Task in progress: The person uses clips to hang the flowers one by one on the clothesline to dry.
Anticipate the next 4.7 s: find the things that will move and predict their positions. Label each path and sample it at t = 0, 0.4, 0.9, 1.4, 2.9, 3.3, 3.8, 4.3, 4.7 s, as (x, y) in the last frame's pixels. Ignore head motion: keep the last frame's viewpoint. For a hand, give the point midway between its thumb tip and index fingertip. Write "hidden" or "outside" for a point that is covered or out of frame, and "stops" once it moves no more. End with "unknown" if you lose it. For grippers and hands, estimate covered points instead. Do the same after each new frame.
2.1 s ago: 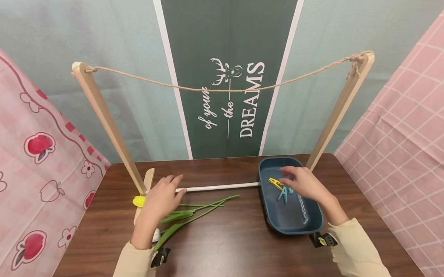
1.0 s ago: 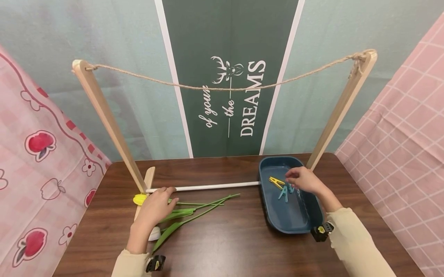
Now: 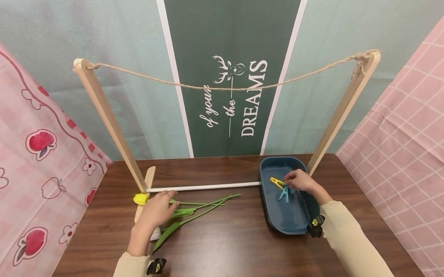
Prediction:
yellow clothespin: (277, 182) (277, 182) (278, 183) (277, 183) (276, 182) (275, 182) (274, 176) (265, 175) (258, 178)
left hand: (181, 200) (183, 201) (185, 202) (186, 202) (189, 204) (191, 203) (192, 202) (197, 202) (205, 199)
right hand: (291, 184) (290, 186) (292, 187) (293, 187) (290, 187) (290, 184) (288, 177) (279, 177) (271, 179)

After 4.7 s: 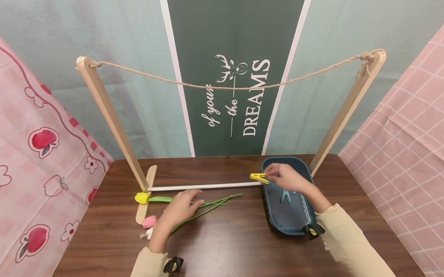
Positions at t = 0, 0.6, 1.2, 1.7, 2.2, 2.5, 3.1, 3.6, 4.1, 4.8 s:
yellow clothespin: (259, 178) (247, 185) (238, 190) (237, 192) (235, 192) (234, 190) stops
left hand: (207, 199) (221, 197) (232, 193) stops
right hand: (273, 180) (259, 187) (251, 193) (249, 195) (247, 194) (248, 191) stops

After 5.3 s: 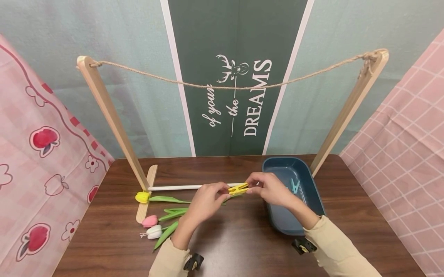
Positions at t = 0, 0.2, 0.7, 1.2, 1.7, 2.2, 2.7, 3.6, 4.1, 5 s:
yellow clothespin: (238, 189) (239, 189) (242, 187) (243, 187) (244, 188) (245, 189) (246, 189) stops
pink tulip: (185, 212) (185, 212) (185, 212) (185, 212) (185, 212) (185, 212) (185, 212) (192, 209) stops
left hand: (234, 195) (233, 194) (220, 192) (212, 195) (211, 201) (211, 203) (212, 205) (208, 208) stops

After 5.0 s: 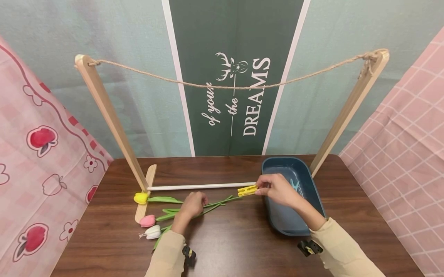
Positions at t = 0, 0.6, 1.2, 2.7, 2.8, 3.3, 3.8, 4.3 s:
pink tulip: (191, 209) (190, 208) (191, 204) (196, 188) (196, 188) (196, 184) (198, 177) (199, 168)
left hand: (205, 208) (204, 206) (202, 202) (206, 185) (206, 184) (206, 179) (206, 172) (207, 164)

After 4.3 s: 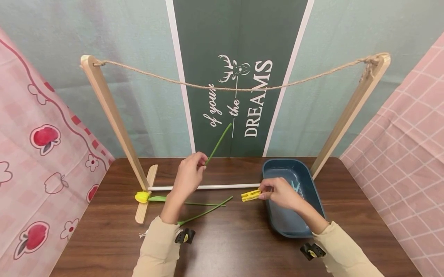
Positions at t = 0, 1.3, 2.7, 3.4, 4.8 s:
yellow clothespin: (251, 195) (252, 196) (252, 197) (252, 196) (247, 170)
pink tulip: (203, 167) (207, 148) (207, 136) stops
left hand: (209, 165) (209, 145) (209, 132) stops
right hand: (265, 197) (266, 198) (266, 198) (266, 198) (261, 171)

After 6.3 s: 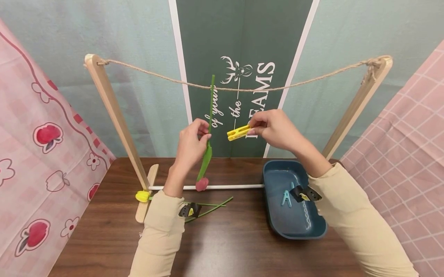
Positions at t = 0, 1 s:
yellow clothespin: (239, 133) (234, 98)
right hand: (255, 131) (250, 98)

